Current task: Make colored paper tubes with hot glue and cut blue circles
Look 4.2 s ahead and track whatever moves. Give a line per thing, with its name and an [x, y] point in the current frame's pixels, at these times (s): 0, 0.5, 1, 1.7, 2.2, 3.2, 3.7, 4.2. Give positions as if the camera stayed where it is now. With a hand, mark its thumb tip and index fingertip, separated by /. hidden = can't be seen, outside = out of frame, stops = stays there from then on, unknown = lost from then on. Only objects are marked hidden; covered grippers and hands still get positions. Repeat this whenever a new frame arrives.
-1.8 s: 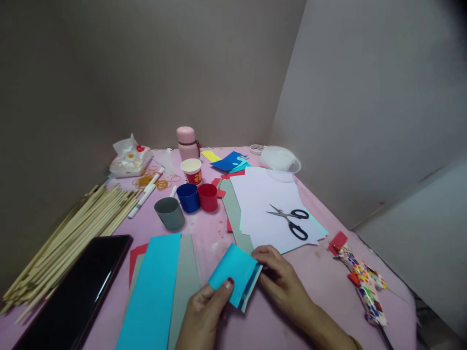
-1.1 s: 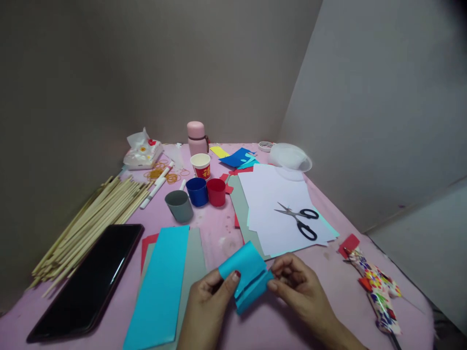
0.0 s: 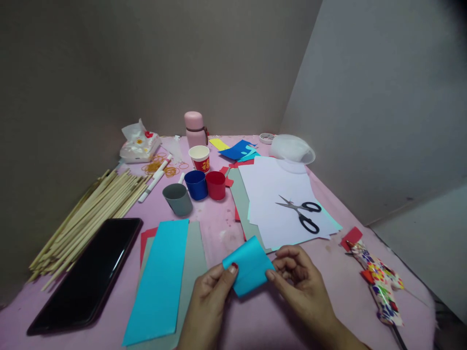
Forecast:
light blue paper tube: [249, 266] [248, 265] [249, 264] [248, 259] [255, 255] [253, 260] [249, 266] [261, 273]
left hand: [240, 261]/[251, 262] [244, 262]/[254, 263] [250, 270]/[253, 258] [248, 269]/[248, 253] [235, 258]/[238, 252] [251, 271]/[255, 272] [241, 258]/[248, 280] [264, 292]/[248, 248]
right hand: [267, 271]/[276, 260] [265, 269]/[273, 257] [267, 268]/[275, 256] [266, 267]/[271, 256] [274, 258]/[271, 272] [264, 276]/[263, 287] [279, 297]/[279, 248] [253, 297]/[257, 245]

